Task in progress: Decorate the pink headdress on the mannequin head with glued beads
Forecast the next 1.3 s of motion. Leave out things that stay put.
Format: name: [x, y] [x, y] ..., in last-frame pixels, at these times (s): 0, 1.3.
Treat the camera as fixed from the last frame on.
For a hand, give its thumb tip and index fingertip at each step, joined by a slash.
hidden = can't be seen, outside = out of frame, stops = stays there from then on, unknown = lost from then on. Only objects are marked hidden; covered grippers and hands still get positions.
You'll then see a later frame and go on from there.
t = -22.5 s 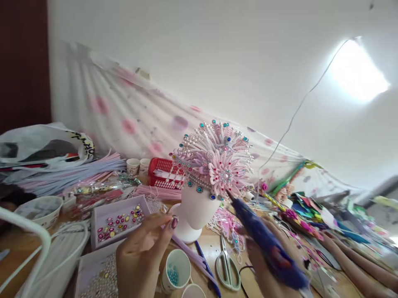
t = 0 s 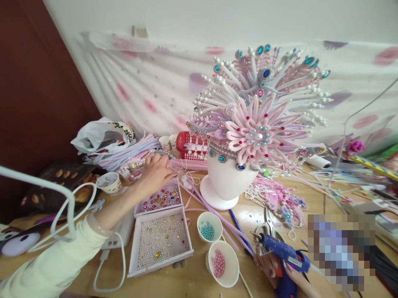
left hand: [174, 174]/[174, 178] [197, 184]/[191, 182]

